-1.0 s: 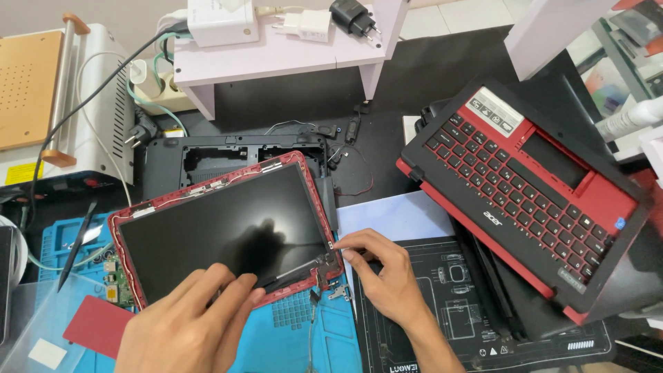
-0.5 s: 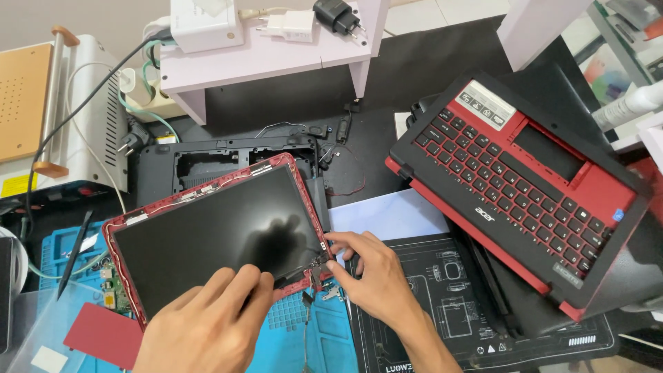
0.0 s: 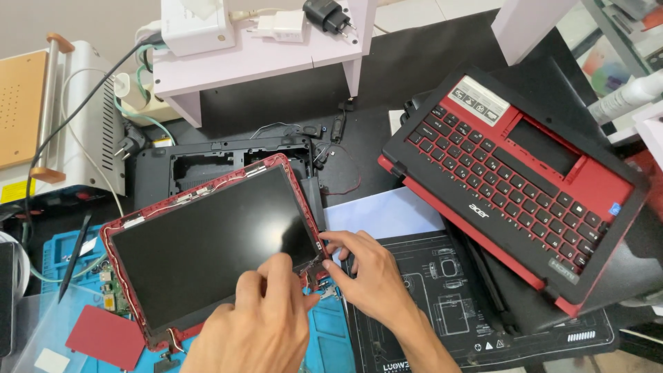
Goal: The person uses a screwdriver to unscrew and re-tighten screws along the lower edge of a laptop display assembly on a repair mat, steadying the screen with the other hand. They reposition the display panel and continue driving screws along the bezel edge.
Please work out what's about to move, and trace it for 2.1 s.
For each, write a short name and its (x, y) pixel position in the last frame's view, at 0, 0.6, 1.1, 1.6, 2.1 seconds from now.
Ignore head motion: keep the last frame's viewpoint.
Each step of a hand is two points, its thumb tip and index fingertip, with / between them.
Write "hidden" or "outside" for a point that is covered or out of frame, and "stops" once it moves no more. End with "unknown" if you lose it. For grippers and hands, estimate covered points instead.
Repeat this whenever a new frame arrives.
left hand: (296, 303)/(265, 287) (311, 297)/(298, 276) (314, 306)/(300, 283) (312, 294)/(311, 261) (286, 298)/(275, 279)
right hand: (327, 264)/(322, 235) (328, 262)/(323, 235) (330, 268)/(325, 234) (329, 264)/(325, 239) (327, 261)/(326, 249)

